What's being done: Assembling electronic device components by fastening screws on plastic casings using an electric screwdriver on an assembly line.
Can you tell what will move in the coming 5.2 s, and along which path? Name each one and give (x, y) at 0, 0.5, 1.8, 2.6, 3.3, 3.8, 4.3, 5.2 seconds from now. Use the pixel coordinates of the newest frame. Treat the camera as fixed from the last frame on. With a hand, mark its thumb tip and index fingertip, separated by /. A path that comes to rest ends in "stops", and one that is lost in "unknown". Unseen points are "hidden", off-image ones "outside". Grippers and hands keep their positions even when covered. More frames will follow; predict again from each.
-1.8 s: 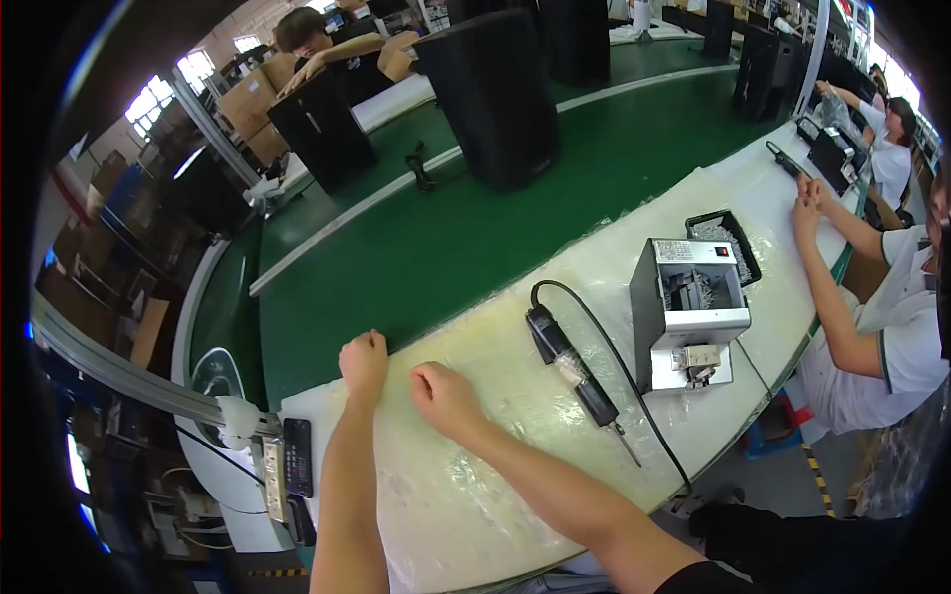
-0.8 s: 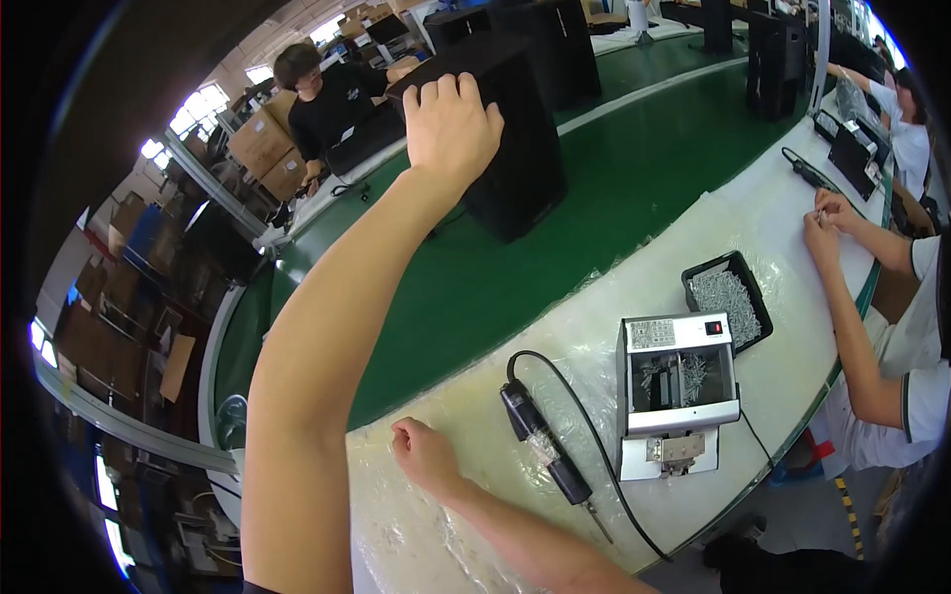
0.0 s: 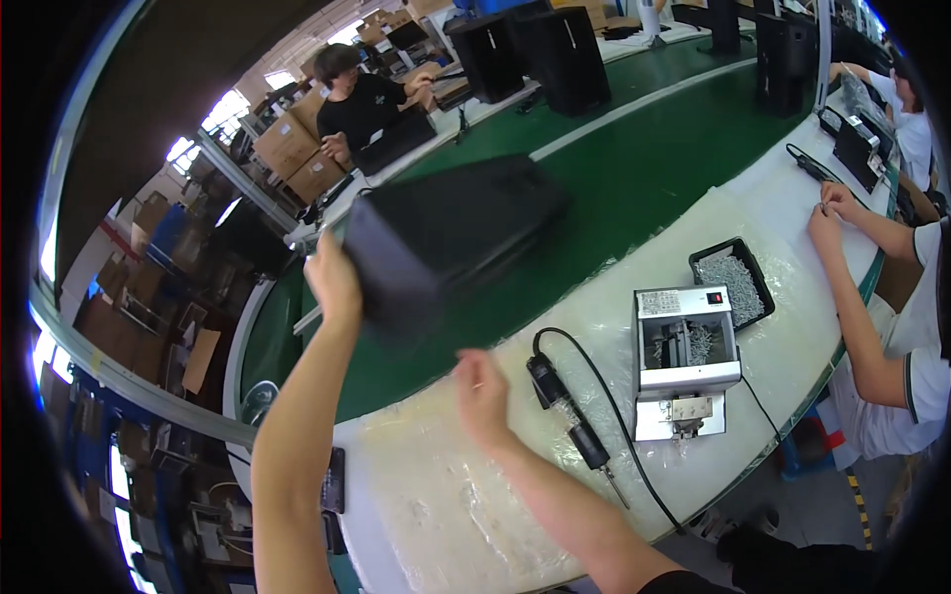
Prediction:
black plastic speaker casing with power cord: (446, 238) (407, 496) (471, 529) (479, 538) (493, 533) (478, 530) (471, 522) (512, 529)
black corded electric screwdriver: (568, 413) (568, 413) (788, 406) (672, 553) (294, 517) (300, 494) (776, 401) (203, 581)
left hand: (321, 230)/(341, 263) (271, 482)/(288, 480) (499, 515)/(480, 453) (509, 517)/(484, 458) (515, 513)/(489, 464) (515, 519)/(494, 465) (499, 509)/(476, 451) (443, 541)/(419, 502)
right hand: (465, 363)/(462, 357) (425, 364)/(415, 355) (761, 411)/(811, 365) outside/(766, 388) (281, 535)/(309, 413) (312, 495)/(299, 398) (755, 395)/(830, 353) outside/(195, 498)

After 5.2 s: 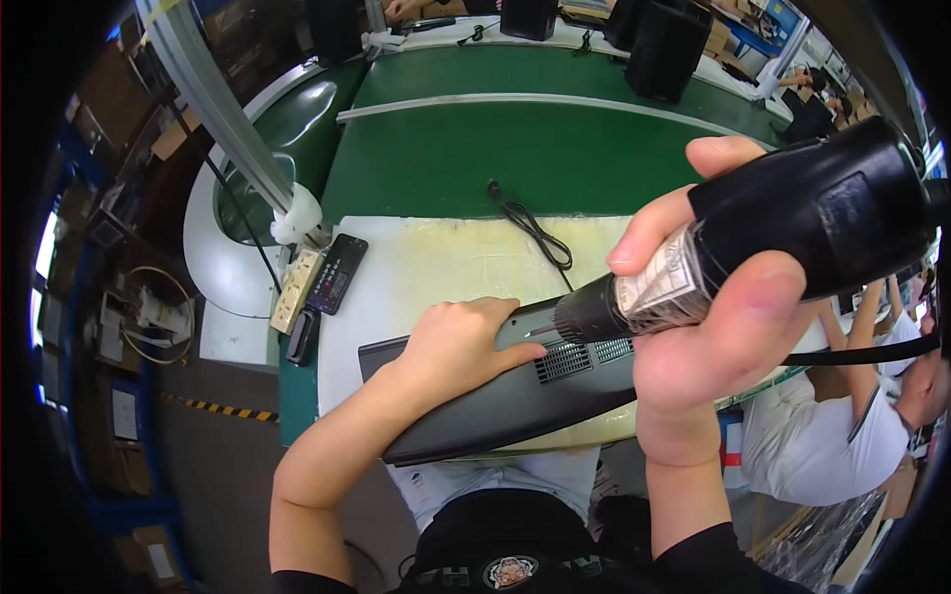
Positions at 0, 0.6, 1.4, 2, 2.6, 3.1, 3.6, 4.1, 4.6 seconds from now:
black plastic speaker casing with power cord: (513, 386) (499, 398) (532, 380) (512, 360) (648, 328) (647, 326) (650, 325) (558, 301) (554, 293)
black corded electric screwdriver: (743, 238) (620, 210) (812, 308) (787, 317) (930, 182) (870, 91) (855, 86) (848, 295) (795, 318)
left hand: (540, 353)/(512, 309) (546, 353)/(511, 322) (472, 315)/(459, 310) (338, 155)/(373, 222) (743, 266)/(696, 202) (738, 271)/(692, 218) (741, 271)/(691, 220) (434, 252)/(481, 260) (495, 136)/(479, 183)
right hand: (794, 271)/(721, 141) (547, 272)/(583, 167) (878, 350)/(815, 195) (782, 310)/(813, 311) unknown

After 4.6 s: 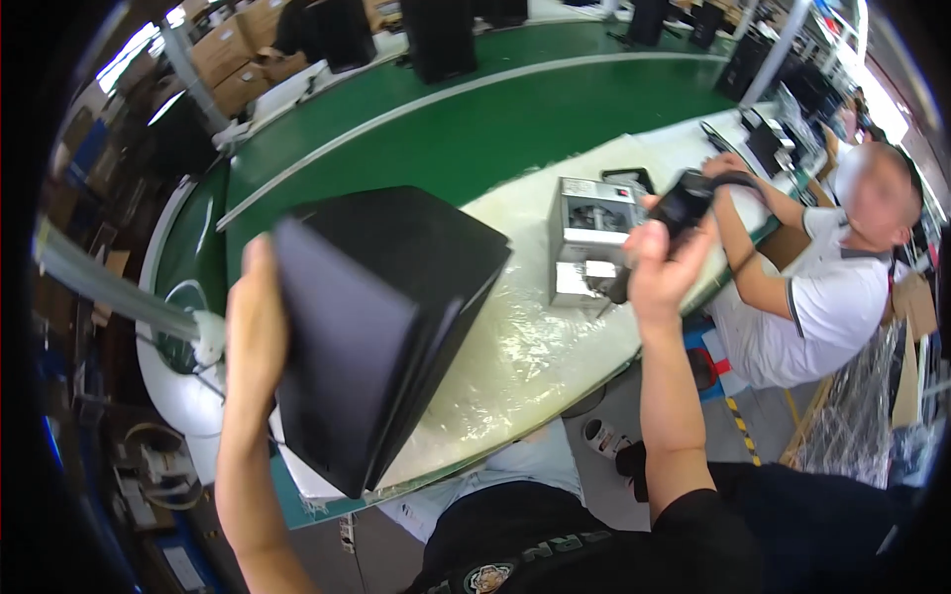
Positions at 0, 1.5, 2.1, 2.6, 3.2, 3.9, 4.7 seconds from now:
black plastic speaker casing with power cord: (379, 327) (422, 346) (425, 348) (421, 314) (403, 333) (417, 302) (435, 295)
black corded electric screwdriver: (666, 226) (295, 155) (319, 140) (680, 229) (417, 280) (173, 315) (253, 237)
left hand: (253, 240)/(284, 267) (412, 307)/(380, 285) (409, 313)/(374, 293) (333, 399)/(315, 378) (351, 402)/(326, 383) (328, 399)/(314, 377) (330, 394)/(320, 373)
right hand: (654, 222)/(681, 199) (268, 194)/(301, 113) (297, 155)/(325, 90) (671, 220)/(711, 203) (407, 296)/(448, 146) (203, 378)/(183, 275) (233, 288)/(293, 137)

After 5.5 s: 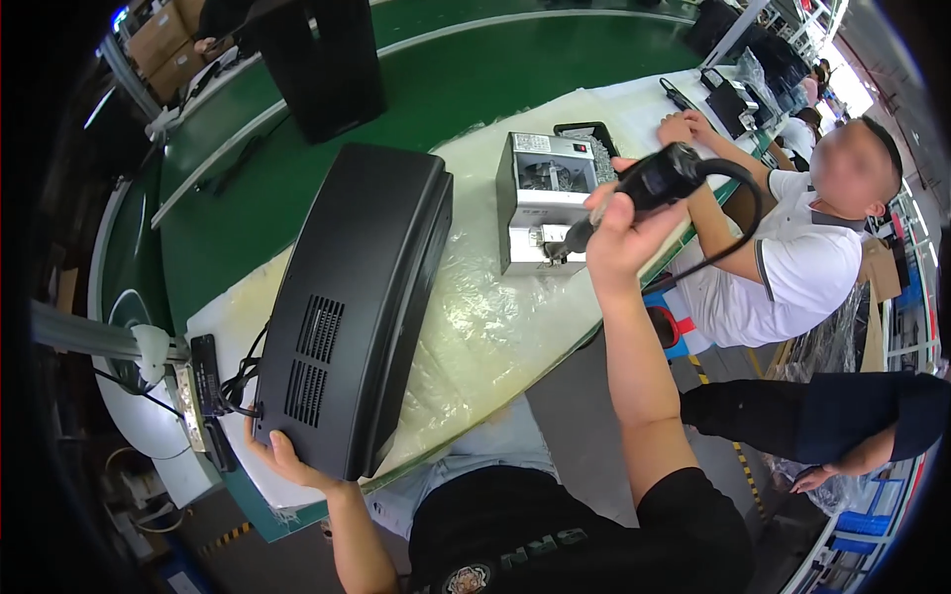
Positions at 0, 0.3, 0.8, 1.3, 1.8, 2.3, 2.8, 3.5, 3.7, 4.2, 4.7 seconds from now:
black plastic speaker casing with power cord: (354, 309) (343, 326) (330, 369) (367, 274) (371, 278) (336, 290) (181, 232) (187, 158) (204, 152) stops
black corded electric screwdriver: (639, 190) (622, 276) (103, 497) hidden hidden (560, 323) (476, 336) (469, 338) (463, 337) (440, 240) (457, 246)
left hand: (270, 434)/(251, 406) (295, 433)/(268, 408) (316, 411)/(279, 396) (318, 412)/(288, 388) (267, 412)/(272, 379) (258, 373)/(262, 350) (180, 311)/(188, 265) (183, 180)/(195, 166) (303, 270)/(313, 264) (321, 289)/(328, 282) (320, 283)/(329, 280)
right hand: (630, 200)/(682, 171) (703, 277)/(671, 166) unknown

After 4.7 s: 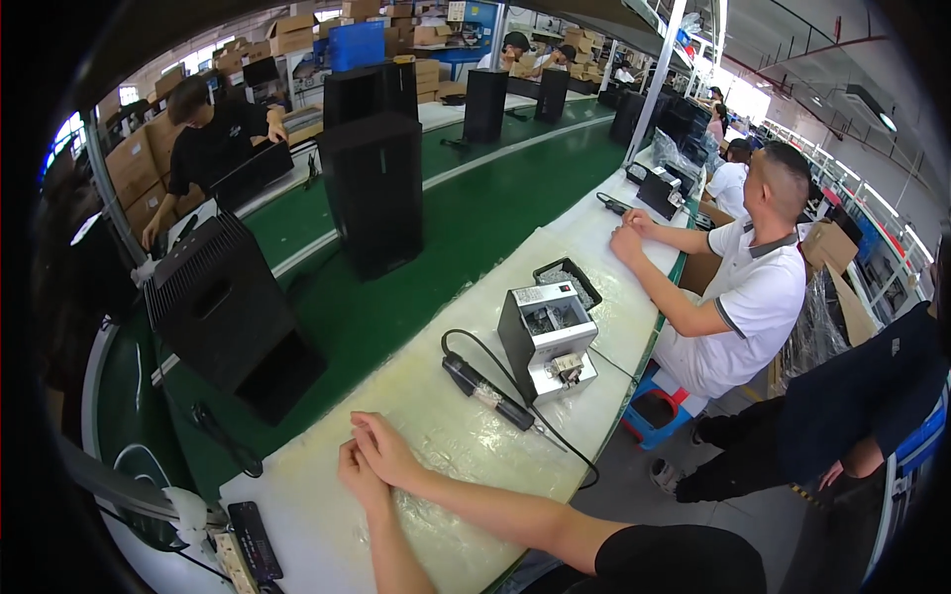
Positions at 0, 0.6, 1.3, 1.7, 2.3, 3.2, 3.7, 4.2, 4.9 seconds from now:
right hand: (360, 434)/(356, 418) (349, 441)/(345, 442) stops

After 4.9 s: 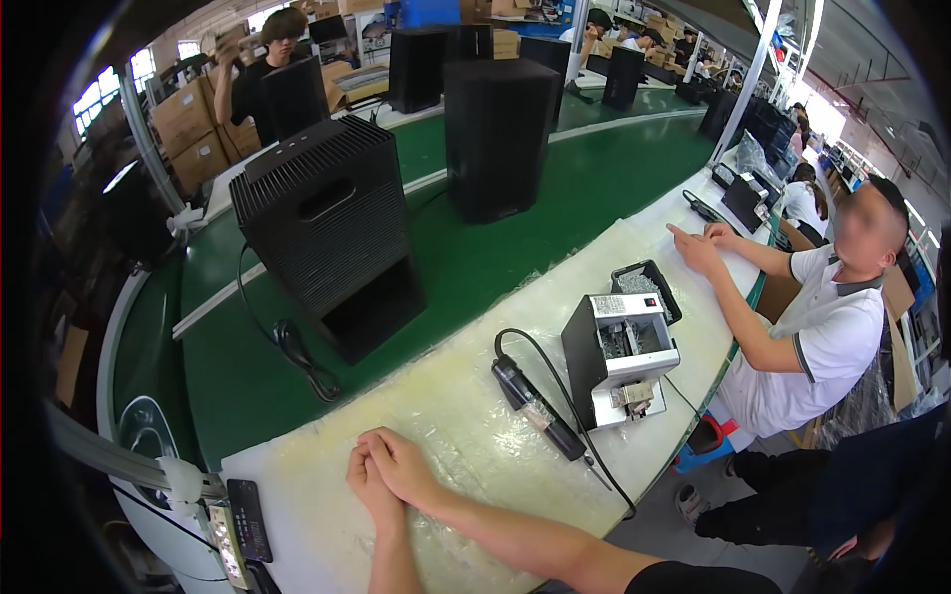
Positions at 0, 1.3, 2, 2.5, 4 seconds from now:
black plastic speaker casing with power cord: (294, 98) (294, 98) (294, 98) (294, 98) (276, 400)
left hand: (371, 450)/(381, 447) (373, 453)/(383, 447) (378, 451)/(387, 443) (373, 448)/(382, 438) (201, 442)/(229, 459)
right hand: (373, 439)/(364, 441) (374, 439)/(365, 441) (379, 436)/(372, 440) (376, 428)/(368, 433) (386, 402)/(378, 398)

